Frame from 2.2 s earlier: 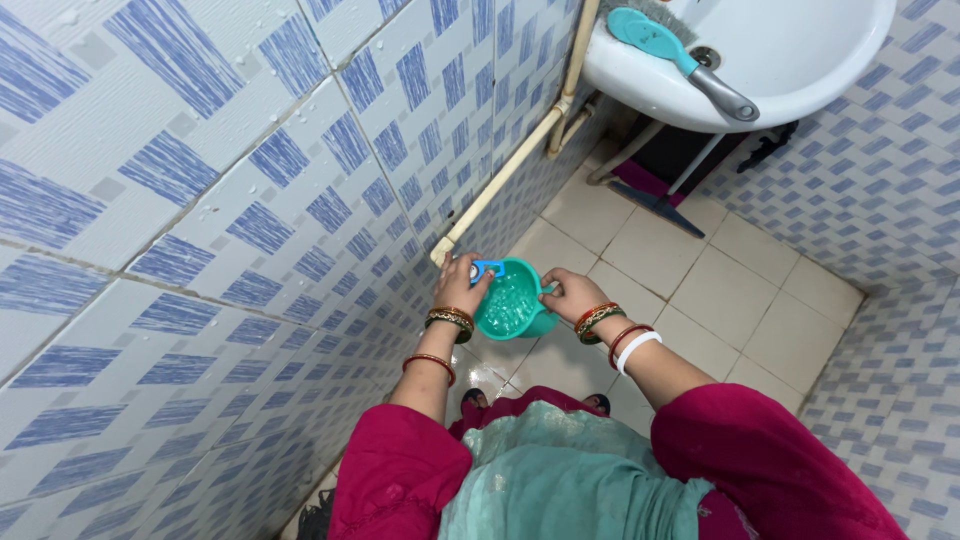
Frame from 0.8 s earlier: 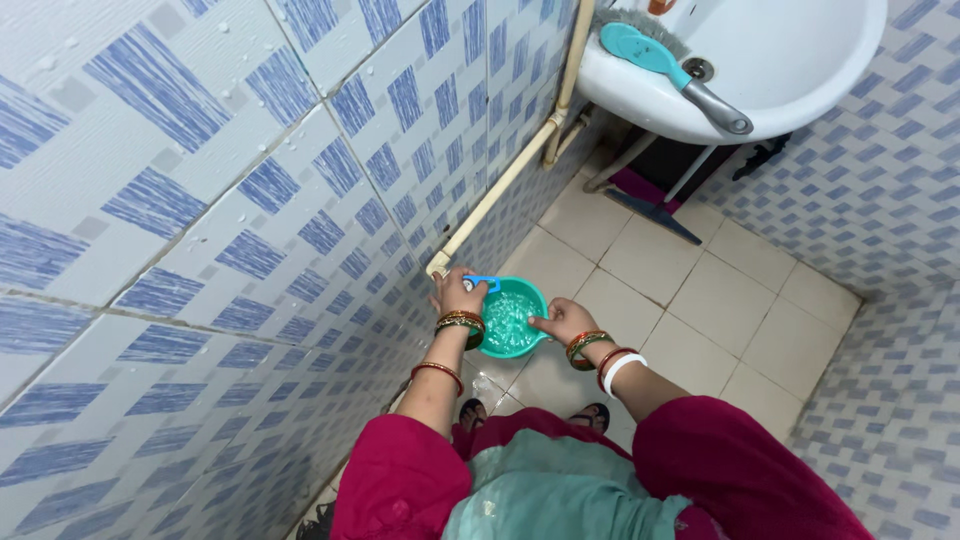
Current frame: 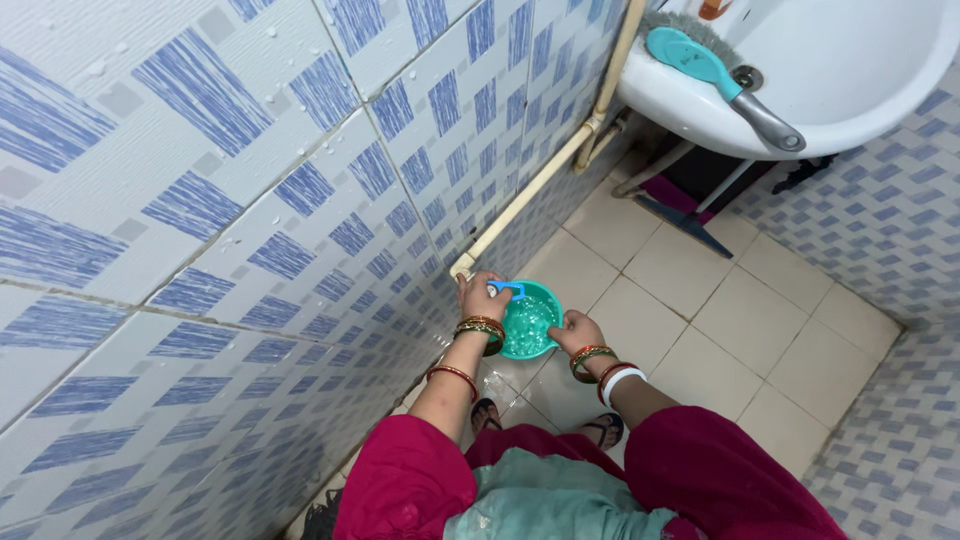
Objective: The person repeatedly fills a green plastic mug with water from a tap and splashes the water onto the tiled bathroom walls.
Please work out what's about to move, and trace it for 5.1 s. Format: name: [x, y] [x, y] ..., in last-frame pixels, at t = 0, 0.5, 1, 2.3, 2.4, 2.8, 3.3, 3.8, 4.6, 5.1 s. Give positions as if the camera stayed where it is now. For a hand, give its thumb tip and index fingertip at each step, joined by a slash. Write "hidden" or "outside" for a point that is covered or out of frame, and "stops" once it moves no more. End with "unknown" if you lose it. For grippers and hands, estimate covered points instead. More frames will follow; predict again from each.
green plastic mug: [526, 320] [527, 321] [527, 323] [644, 308] [686, 293] [845, 267] outside outside outside hidden
blue tap handle: [506, 289] [504, 294] [502, 296] [536, 296] [536, 296] [536, 296] hidden hidden hidden hidden
left hand: [508, 291]/[500, 283] [506, 290]/[499, 286] [505, 290]/[497, 285] [522, 307]/[516, 295] [608, 289]/[599, 262] [789, 251]/[796, 219] [937, 179]/outside outside outside unknown
right hand: [550, 332]/[565, 334] [552, 330]/[567, 331] [554, 332]/[568, 334] [675, 319]/[691, 328] [723, 306]/[739, 318] [907, 312]/[908, 312] outside outside outside unknown

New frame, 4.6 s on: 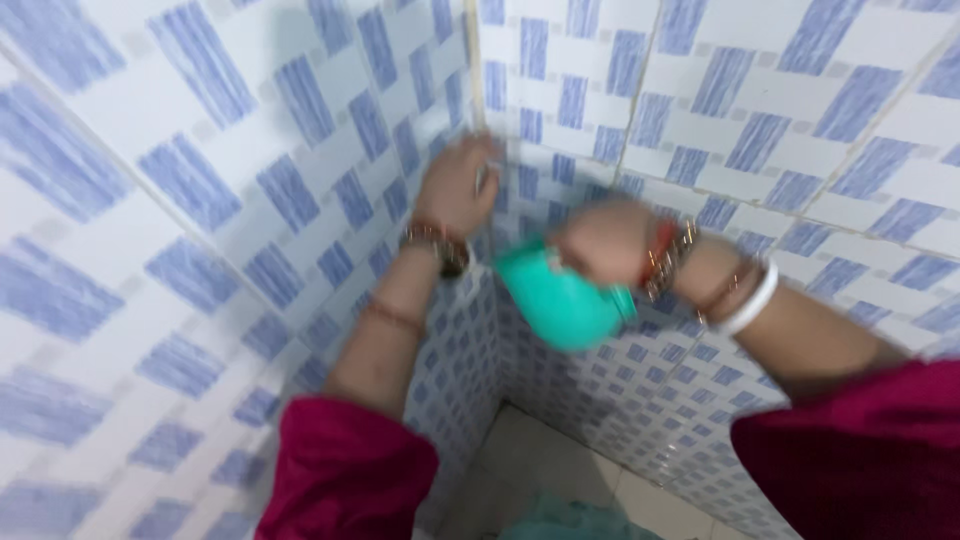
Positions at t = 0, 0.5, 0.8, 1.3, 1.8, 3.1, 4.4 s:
green plastic mug: [562, 294] outside outside [782, 371] outside [772, 367] outside
right hand: [571, 262]/[572, 255] outside outside [836, 335]/[826, 339] outside [792, 322]/[794, 309] [801, 536]/[798, 516]

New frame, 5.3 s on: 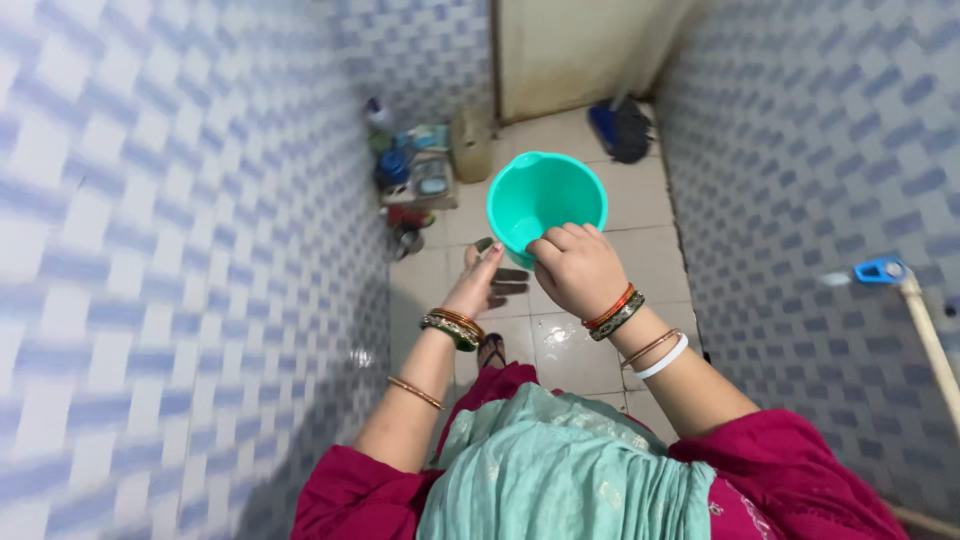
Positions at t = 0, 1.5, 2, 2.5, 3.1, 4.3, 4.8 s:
green plastic mug: [546, 206] [764, 301] [774, 302] [776, 306] [773, 308] [767, 306] [758, 308]
blue tap handle: [879, 272] [881, 294] [881, 297] [877, 296] [906, 288] [893, 288] [889, 289]
left hand: [500, 246]/[505, 256] [746, 322]/[706, 291] [752, 320]/[728, 306] [752, 320]/[739, 326] [751, 321]/[739, 327] [744, 324]/[716, 288] [738, 321]/[719, 296]
right hand: [537, 264]/[532, 254] [836, 310]/[858, 291] [845, 315]/[849, 292] [847, 315]/[847, 288] [851, 295]/[861, 294] [847, 291]/[860, 292] [843, 292]/[860, 293]

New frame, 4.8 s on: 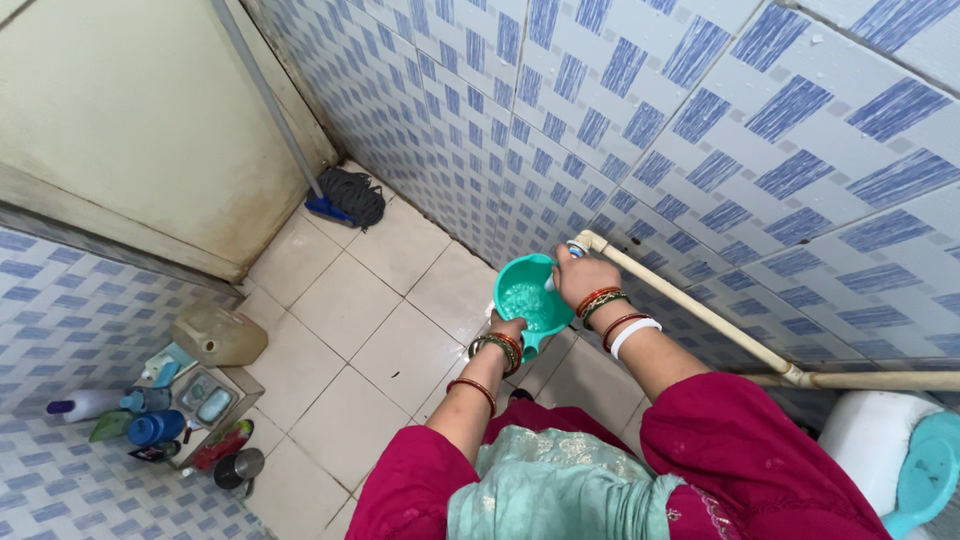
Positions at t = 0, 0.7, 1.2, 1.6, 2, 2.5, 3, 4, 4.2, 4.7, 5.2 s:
left hand: [525, 322]/[502, 305] [521, 324]/[505, 311] [520, 324]/[506, 313] [519, 317]/[506, 305] [530, 322]/[505, 314] [526, 317]/[506, 317] [520, 311]/[503, 305] [505, 308]/[482, 286] [510, 312]/[484, 289] stops
right hand: [553, 270]/[565, 259] [559, 261]/[574, 238] [594, 310]/[587, 291] [554, 345]/[561, 327] [549, 335]/[565, 320] [547, 335]/[563, 319] [565, 334]/[562, 303] [546, 340]/[559, 326] stops

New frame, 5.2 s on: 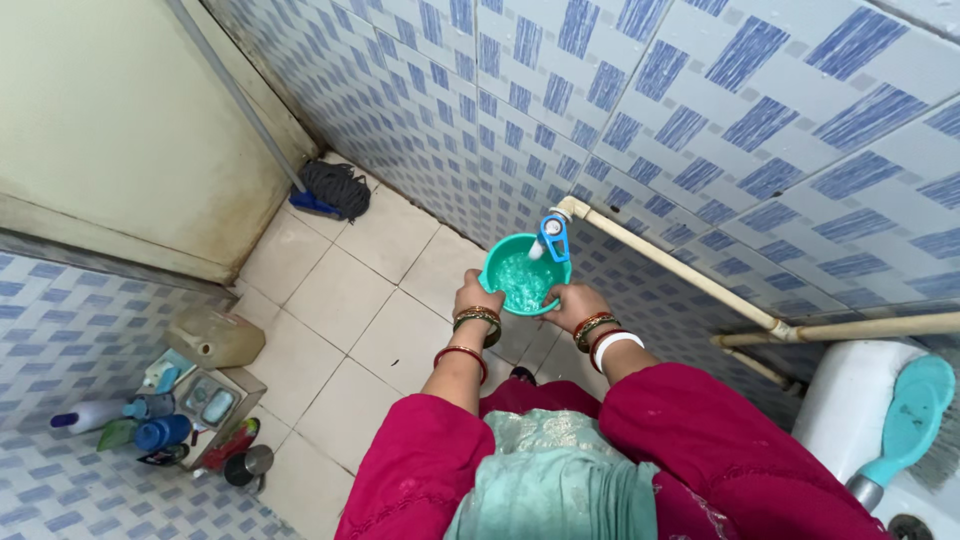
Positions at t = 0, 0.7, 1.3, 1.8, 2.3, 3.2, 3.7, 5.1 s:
green plastic mug: [526, 273] [528, 276] [528, 279] [526, 280] [527, 279] [523, 281] [521, 284] outside
left hand: [502, 295]/[477, 273] [502, 296]/[478, 277] [502, 297]/[478, 277] [502, 298]/[478, 279] [502, 298]/[478, 279] [497, 300]/[475, 281] [445, 339]/[423, 322] outside
right hand: [538, 321]/[548, 307] [537, 323]/[548, 309] [538, 325]/[548, 312] [538, 324]/[549, 311] [539, 325]/[550, 311] [537, 325]/[546, 310] [530, 320]/[544, 303] outside

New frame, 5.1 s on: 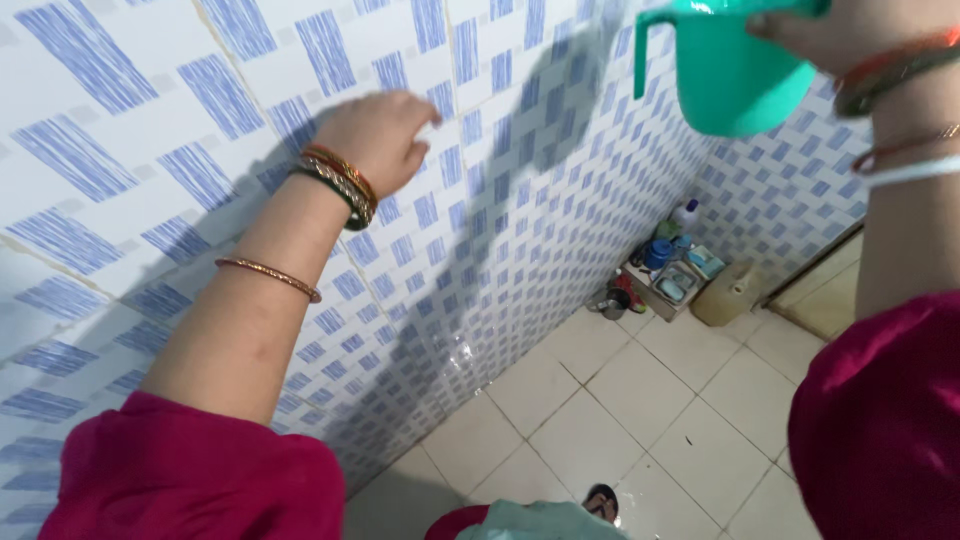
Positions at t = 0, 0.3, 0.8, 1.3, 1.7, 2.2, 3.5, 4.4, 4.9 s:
green plastic mug: [739, 64] [681, 229] [614, 386] [645, 137] [606, 236] [680, 442] outside outside outside
left hand: [424, 139]/[432, 123] [410, 210]/[419, 210] [408, 197]/[416, 188] [455, 212]/[471, 186] [494, 257]/[506, 216] [572, 394]/[588, 368] outside outside outside
right hand: [753, 46]/[814, 16] [688, 213]/[727, 200] [610, 380]/[630, 363] [624, 107]/[669, 88] [612, 222]/[641, 208] [672, 456]/[690, 468] outside outside outside

